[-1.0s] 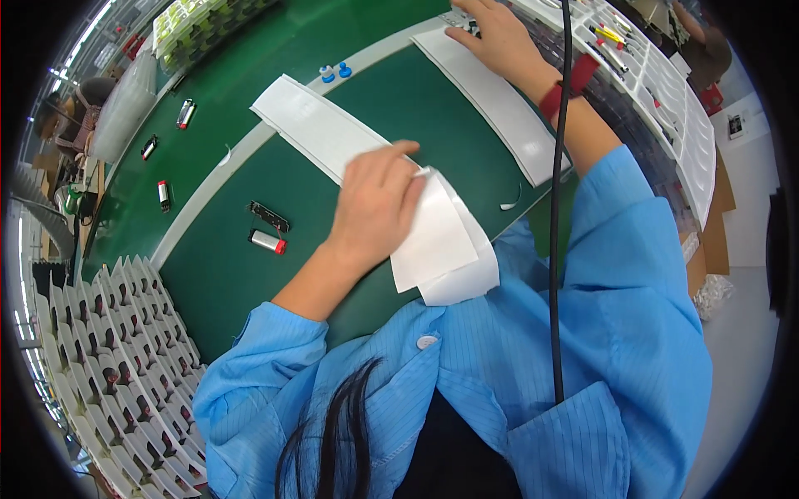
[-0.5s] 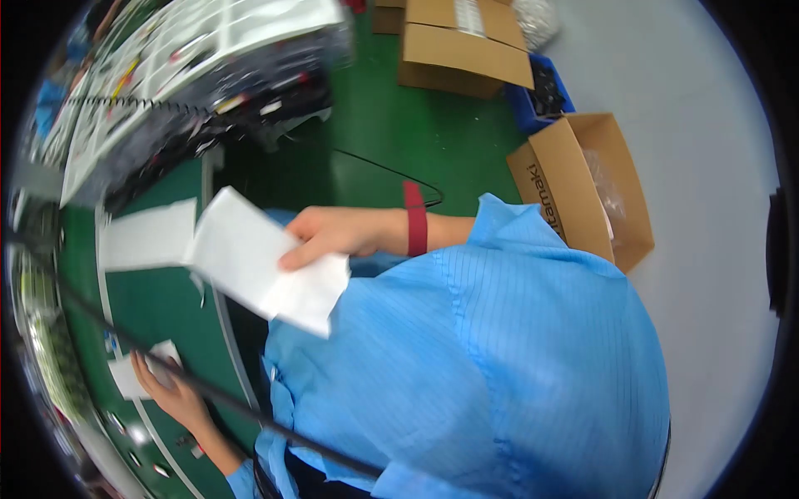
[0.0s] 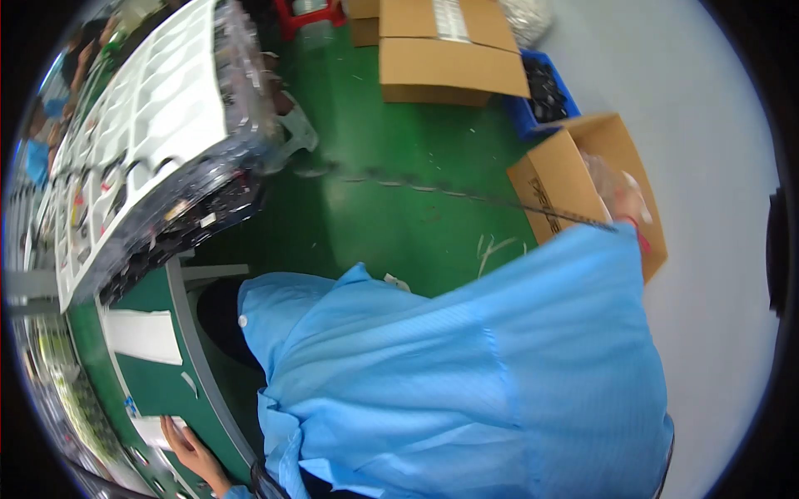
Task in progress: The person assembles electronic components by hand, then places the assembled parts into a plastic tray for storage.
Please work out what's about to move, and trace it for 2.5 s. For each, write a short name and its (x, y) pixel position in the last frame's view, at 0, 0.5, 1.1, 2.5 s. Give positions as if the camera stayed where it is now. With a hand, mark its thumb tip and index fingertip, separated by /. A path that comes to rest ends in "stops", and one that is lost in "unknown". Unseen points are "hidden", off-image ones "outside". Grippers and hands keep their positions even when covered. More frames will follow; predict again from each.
stack of long white sheets: (157, 432) (163, 421) (188, 453) (172, 450)
left hand: (185, 424)/(170, 412) (199, 408)/(172, 402) (209, 470)/(198, 466) (170, 439)/(162, 437)
right hand: (624, 189)/(633, 192) (306, 313)/(307, 307) (209, 445)/(198, 448) (133, 380)/(128, 372)

